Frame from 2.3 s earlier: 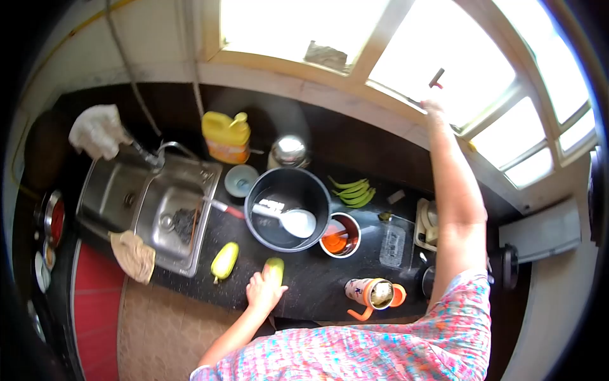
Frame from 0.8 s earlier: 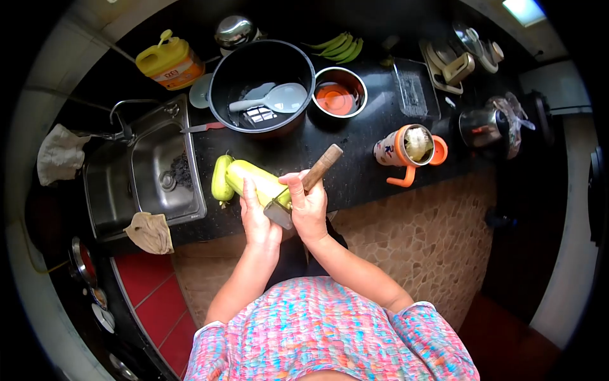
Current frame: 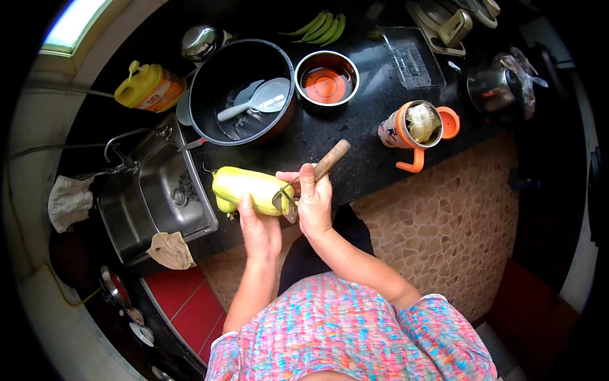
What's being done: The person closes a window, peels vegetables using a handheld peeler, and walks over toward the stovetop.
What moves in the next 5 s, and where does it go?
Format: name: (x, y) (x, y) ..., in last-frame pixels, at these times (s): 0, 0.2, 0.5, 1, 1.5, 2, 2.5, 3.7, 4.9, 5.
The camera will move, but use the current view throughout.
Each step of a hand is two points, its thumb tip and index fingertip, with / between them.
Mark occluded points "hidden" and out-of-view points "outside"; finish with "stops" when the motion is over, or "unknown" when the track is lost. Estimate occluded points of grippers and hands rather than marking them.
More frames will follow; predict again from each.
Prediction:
large pale green gourd: (251, 190) (248, 196) (244, 198) (244, 209) (244, 203) (249, 208) (256, 208) (253, 206) (265, 187) (265, 185)
wooden-handled peeler: (313, 175) (301, 178) (303, 174) (289, 182) (296, 174) (295, 175) (305, 170) (309, 170) (309, 165) (307, 165)
left hand: (234, 199)/(242, 180) (236, 188)/(246, 181) (241, 195)/(239, 182) (222, 207)/(240, 188) (237, 207)/(239, 184) (231, 207)/(245, 187) (230, 223)/(250, 183) (245, 217)/(248, 179) (251, 175)/(263, 170) (252, 172)/(263, 168)
right hand: (309, 164)/(297, 174) (286, 177)/(288, 177) (303, 160)/(292, 171) (276, 179)/(279, 182) (297, 158)/(283, 168) (286, 166)/(283, 171) (299, 164)/(290, 166) (313, 155)/(292, 170) (302, 159)/(290, 163) (299, 160)/(291, 160)

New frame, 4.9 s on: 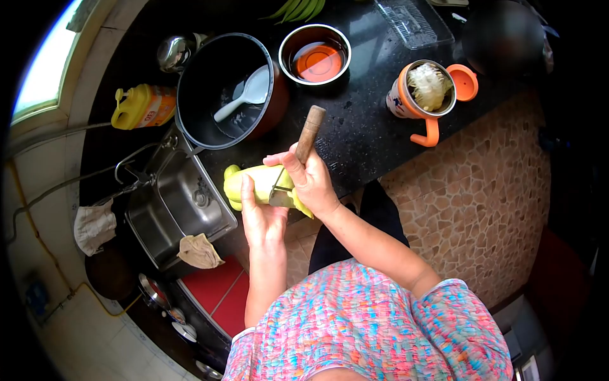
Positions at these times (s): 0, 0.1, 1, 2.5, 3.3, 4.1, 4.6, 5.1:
large pale green gourd: (262, 186) (262, 184) (255, 187) (275, 190) (297, 191) (275, 196) (278, 188) (294, 205)
wooden-handled peeler: (299, 158) (298, 158) (312, 148) (298, 161) (302, 147) (298, 140) (297, 173) (302, 147)
left hand: (243, 178)/(260, 167) (243, 174)/(260, 165) (254, 192)/(248, 170) (253, 189)/(277, 167) (273, 187)/(298, 175) (249, 197)/(281, 181) (259, 188)/(275, 173) (275, 205)/(301, 194)
right hand: (286, 155)/(280, 158) (284, 155)/(282, 154) (310, 132)/(295, 152) (283, 156)/(285, 166) (287, 140)/(289, 140) (289, 132)/(287, 144) (280, 174)/(282, 164) (289, 140)/(287, 146)

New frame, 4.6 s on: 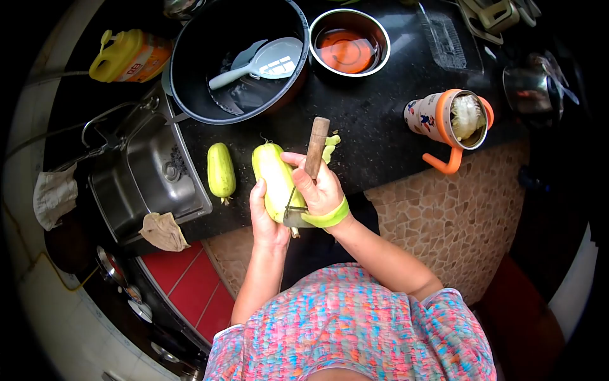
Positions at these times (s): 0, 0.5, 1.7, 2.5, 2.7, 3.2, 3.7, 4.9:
large pale green gourd: (278, 184) (295, 207) (276, 178) (290, 218) (276, 207) (280, 208) (273, 183) (279, 205)
wooden-handled peeler: (309, 173) (317, 143) (308, 169) (311, 130) (314, 131) (319, 133) (315, 181) (309, 135)
left hand: (256, 180)/(276, 165) (275, 205)/(303, 195) (253, 176)/(273, 160) (261, 211)/(298, 197) (250, 204)/(283, 189) (256, 203)/(287, 187) (248, 180)/(276, 167) (251, 202)/(287, 188)
right hand: (293, 173)/(291, 158) (306, 132)/(297, 136) (294, 166)/(290, 153) (304, 114)/(302, 133) (310, 114)/(300, 127) (313, 116)/(305, 130) (305, 174)/(295, 168) (302, 116)/(299, 132)

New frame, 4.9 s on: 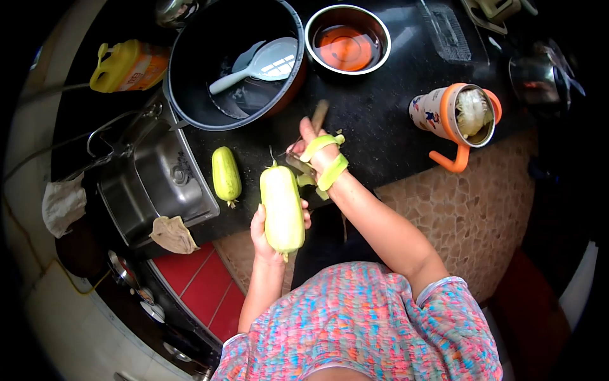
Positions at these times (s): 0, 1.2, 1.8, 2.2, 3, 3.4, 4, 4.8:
large pale green gourd: (283, 209) (292, 203) (282, 211) (272, 189) (287, 200) (276, 196) (287, 217) (274, 185)
wooden-handled peeler: (311, 136) (314, 154) (312, 139) (315, 176) (312, 163) (299, 175) (305, 134) (309, 180)
left hand: (255, 207)/(290, 190) (274, 199)/(300, 186) (259, 210)/(294, 193) (255, 184)/(278, 168) (270, 199)/(286, 178) (264, 196)/(280, 169) (277, 221)/(294, 193) (255, 180)/(274, 163)
right hand: (302, 117)/(301, 133) (301, 149)/(295, 150) (305, 125)/(295, 144) (301, 172)/(290, 168) (297, 162)/(290, 151) (284, 175)/(282, 155) (297, 125)/(297, 143) (294, 183)/(292, 164)

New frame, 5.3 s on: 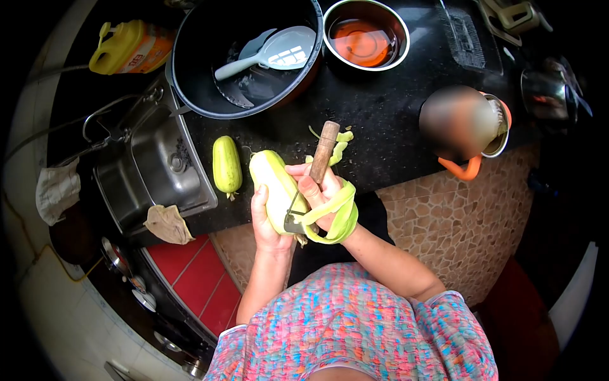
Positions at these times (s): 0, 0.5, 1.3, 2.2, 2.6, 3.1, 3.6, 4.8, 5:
large pale green gourd: (277, 191) (287, 203) (278, 194) (284, 192) (288, 212) (274, 193) (285, 195) (277, 186) (276, 170)
wooden-handled peeler: (315, 177) (308, 158) (317, 151) (314, 155) (307, 137) (312, 168) (317, 174) (319, 128) (322, 117)
left hand: (257, 187)/(275, 167) (272, 199)/(287, 167) (245, 188)/(283, 171) (273, 185)/(285, 155) (275, 210)/(286, 167) (252, 182)/(282, 168) (270, 181)/(296, 162) (252, 173)/(272, 158) (255, 156)/(267, 143)
right hand: (299, 178)/(294, 170) (293, 154)/(293, 146) (310, 140)/(293, 147) (299, 151)/(299, 147) (295, 133)/(297, 146) (299, 164)/(289, 163) (302, 173)/(304, 171) (309, 117)/(302, 126) (309, 114)/(301, 111)

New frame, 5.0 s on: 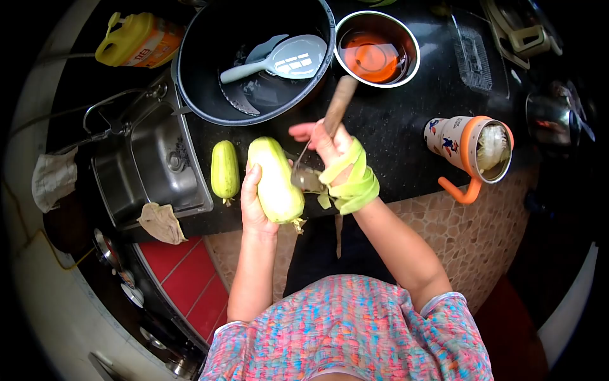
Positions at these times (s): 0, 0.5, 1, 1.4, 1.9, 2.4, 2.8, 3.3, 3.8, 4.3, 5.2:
large pale green gourd: (275, 181) (284, 183) (298, 212) (277, 203) (282, 192) (300, 212) (281, 213) (280, 197) (298, 217) (285, 226) (291, 228)
wooden-handled peeler: (326, 132) (320, 163) (316, 144) (326, 140) (319, 185) (322, 154) (328, 137) (317, 194) (323, 165) (327, 142) (322, 159)
left hand: (255, 166)/(268, 152) (269, 171)/(285, 150) (285, 204)/(287, 160) (240, 191)/(280, 172) (262, 178)/(270, 155) (283, 199)/(293, 164) (247, 195)/(277, 171) (247, 180)/(263, 155) (274, 195)/(288, 167) (255, 217)/(297, 181) (286, 208)/(278, 170)
right hand: (314, 129)/(306, 124) (303, 165)/(300, 154) (304, 135)/(303, 151) (322, 128)/(308, 140) (302, 190)/(303, 169) (311, 148)/(303, 154) (325, 121)/(314, 135) (301, 197)/(299, 182) (312, 159)/(306, 157) (325, 128)/(317, 145) (316, 146)/(309, 162)

